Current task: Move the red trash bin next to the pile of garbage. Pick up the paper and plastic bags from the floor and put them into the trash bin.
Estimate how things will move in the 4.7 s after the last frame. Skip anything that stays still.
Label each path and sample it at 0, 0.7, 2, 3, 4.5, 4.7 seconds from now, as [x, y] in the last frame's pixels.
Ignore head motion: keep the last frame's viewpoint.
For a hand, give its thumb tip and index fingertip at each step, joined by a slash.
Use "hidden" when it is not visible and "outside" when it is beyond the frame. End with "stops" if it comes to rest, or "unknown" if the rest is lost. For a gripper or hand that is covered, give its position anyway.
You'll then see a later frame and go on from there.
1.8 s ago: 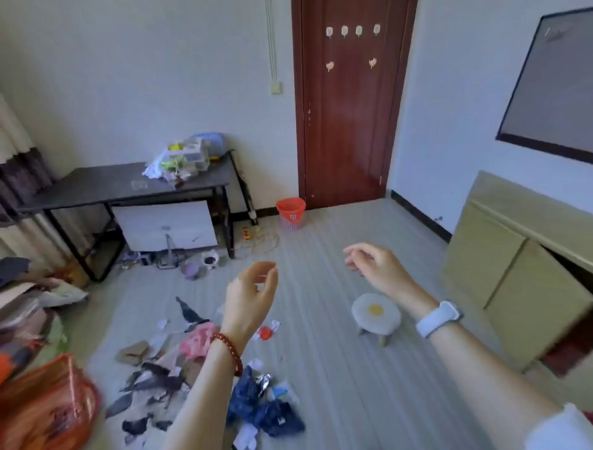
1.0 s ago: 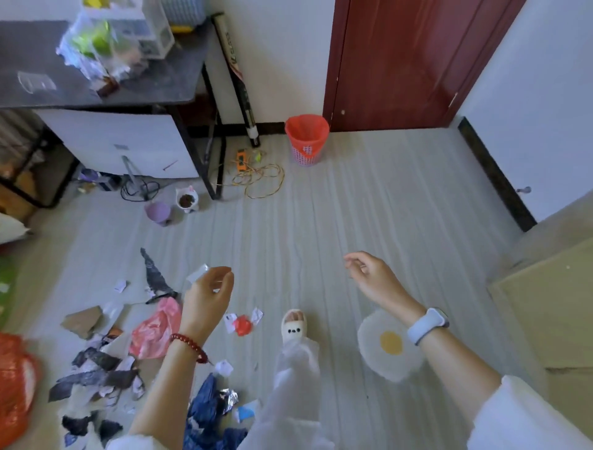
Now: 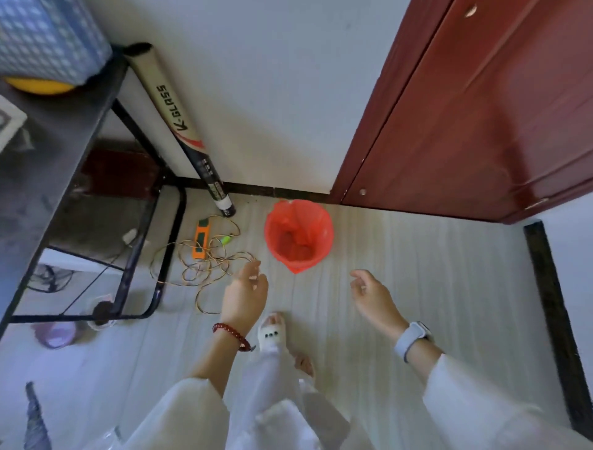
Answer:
red trash bin with liner: [298, 235] [299, 236] outside outside outside outside
left hand: [260, 272]/[259, 260] [274, 237]/[258, 226] outside outside outside outside
right hand: [354, 282]/[348, 272] [323, 223]/[322, 206] outside outside outside outside

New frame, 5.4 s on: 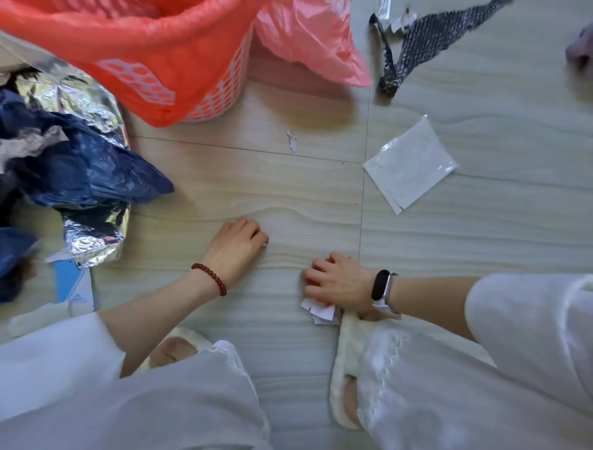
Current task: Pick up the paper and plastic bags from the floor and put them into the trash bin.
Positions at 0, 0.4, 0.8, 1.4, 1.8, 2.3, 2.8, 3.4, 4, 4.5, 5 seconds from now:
crumpled red wrapper: [321, 300] [301, 212] [289, 240] outside outside hidden hidden hidden hidden hidden hidden
folded white paper scrap: [317, 309] [293, 213] [278, 240] outside outside hidden hidden hidden hidden hidden hidden
white paper tag: [327, 318] [302, 237] hidden hidden hidden hidden hidden hidden hidden hidden hidden
flat translucent plastic pouch: [410, 164] [410, 164] [410, 164] [410, 164] [410, 164] [401, 172] [366, 168] outside [146, 9] stops
dark blue plastic bag: [69, 167] [69, 167] [69, 167] [69, 167] [69, 167] [69, 167] [69, 167] [69, 167] [69, 167] outside outside
left hand: [257, 245]/[256, 247] [230, 241]/[241, 231] [234, 221]/[236, 217] outside outside [280, 195]/[308, 157] [274, 189]/[283, 173] outside outside outside outside
right hand: [343, 297]/[327, 294] [305, 218]/[299, 202] [291, 237]/[277, 226] outside outside [388, 154]/[412, 121] [382, 179]/[375, 157] outside outside outside outside

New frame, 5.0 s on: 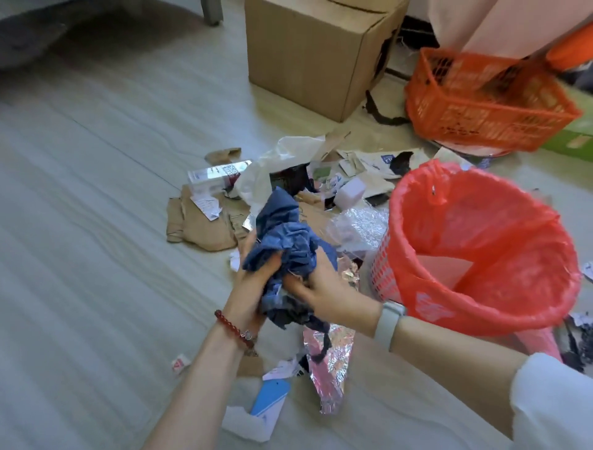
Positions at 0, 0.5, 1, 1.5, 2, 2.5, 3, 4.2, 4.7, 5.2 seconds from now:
dark blue plastic bag: [287, 255] [315, 265] [541, 190] [423, 276] [442, 265] stops
silver foil wrapper: [331, 353] [331, 353] [331, 353] [331, 353] [331, 353] [332, 330] [322, 332] [341, 426] outside [330, 434]
blue and white paper card: [261, 408] [261, 408] [261, 408] [261, 408] [261, 408] [261, 408] [261, 408] [270, 401] [280, 408] [281, 408]
tiny white paper shred: outside outside outside outside outside outside outside outside [325, 433] hidden
left hand: [287, 247]/[276, 237] [305, 270]/[303, 212] [443, 205]/[415, 164] [404, 224]/[397, 188] [333, 216]/[322, 200] [271, 370]/[248, 334] [331, 363]/[297, 315] [275, 429]/[257, 392] [270, 417]/[262, 403] [267, 436]/[274, 431]
right hand: [272, 269]/[275, 250] [317, 237]/[283, 253] [519, 195]/[513, 181] [408, 307]/[380, 267] [433, 182]/[412, 177] [313, 366]/[303, 303] [327, 329]/[323, 308] [334, 415]/[345, 405] outside [337, 424]/[320, 404]

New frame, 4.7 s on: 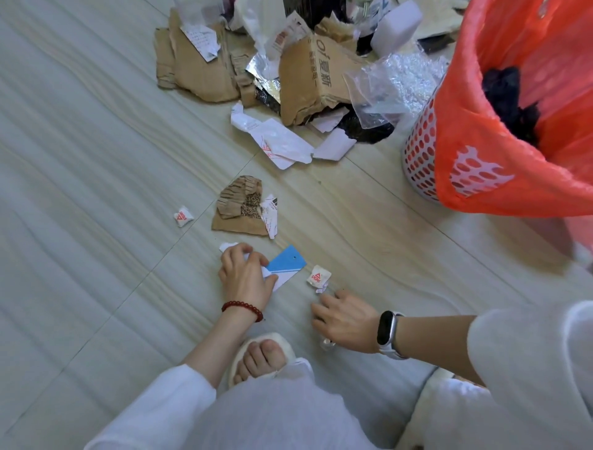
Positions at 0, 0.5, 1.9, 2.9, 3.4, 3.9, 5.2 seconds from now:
silver foil wrapper: [328, 342] [326, 291] [332, 279] [299, 200] [318, 126] outside [548, 94]
blue and white paper card: [280, 265] [279, 264] [293, 228] [188, 212] [189, 114] outside hidden
long white paper with red mark: [272, 138] [272, 138] [272, 138] [256, 134] [294, 46] outside hidden
left hand: [271, 272]/[264, 261] [266, 285]/[271, 282] [263, 255]/[278, 230] [187, 225]/[182, 220] [200, 112]/[196, 100] [576, 83]/[586, 25] [301, 12]/[307, 5]
right hand: [341, 328]/[336, 327] [334, 285]/[320, 267] [346, 270]/[338, 270] [285, 166]/[281, 155] [299, 63]/[304, 41] outside outside/[524, 2]

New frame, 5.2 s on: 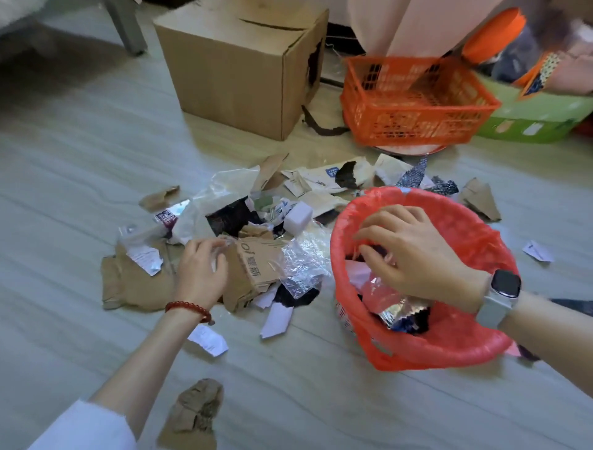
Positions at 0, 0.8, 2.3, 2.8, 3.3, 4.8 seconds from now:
silver foil wrapper: [394, 299] [373, 290] hidden hidden hidden hidden
crinkled clear plastic bag: [306, 260] [306, 260] [306, 260] [308, 251] [311, 252] [262, 288]
black plastic scrap: [296, 295] [296, 295] [296, 295] [296, 295] hidden [281, 301]
small printed wrapper: [216, 247] [216, 247] [216, 247] [221, 243] [223, 255] [231, 320]
left hand: [221, 253]/[225, 244] [352, 249]/[356, 208] [213, 342]/[214, 342] [227, 264]/[233, 246] [219, 256]/[217, 261] [251, 290]/[248, 293]
right hand: [362, 246]/[357, 242] [366, 329]/[352, 284] [285, 326]/[289, 318] [304, 266]/[315, 254] [306, 280]/[304, 270] [297, 291]/[270, 267]

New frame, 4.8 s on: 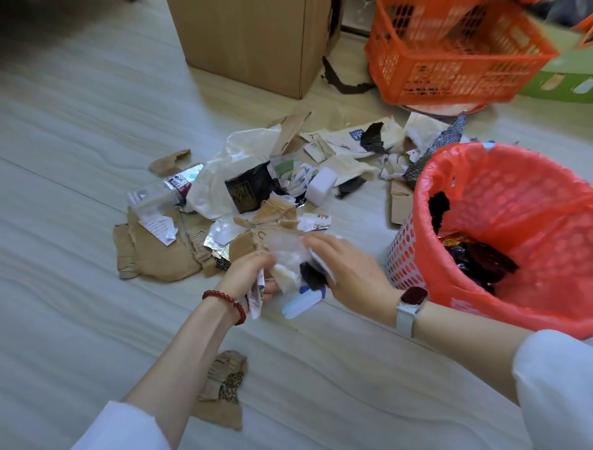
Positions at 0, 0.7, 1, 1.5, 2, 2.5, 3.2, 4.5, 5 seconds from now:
crinkled clear plastic bag: [292, 260] [322, 209] [504, 105] [459, 229] [426, 245] [461, 227] hidden hidden hidden
black plastic scrap: [313, 275] [338, 209] [531, 111] [504, 187] [486, 236] [474, 269] hidden hidden hidden
small printed wrapper: [256, 292] [283, 236] [430, 162] hidden hidden hidden hidden hidden hidden
dark blue printed card: [318, 277] [318, 277] [318, 277] [318, 277] [318, 277] [318, 277] [318, 277] [296, 295] [311, 290]
left hand: [278, 262]/[276, 265] [282, 190]/[299, 207] [463, 134]/[440, 155] [455, 194]/[446, 176] [434, 195]/[420, 163] [434, 171]/[420, 149] [283, 165]/[287, 160] [253, 279]/[253, 261] [242, 297]/[253, 277]
right hand: [328, 264]/[300, 237] [337, 195]/[335, 180] [494, 119]/[496, 91] [497, 233]/[482, 211] [429, 258]/[422, 231] [490, 211]/[471, 180] [331, 169]/[326, 161] [306, 306]/[304, 276] [295, 309]/[290, 303]

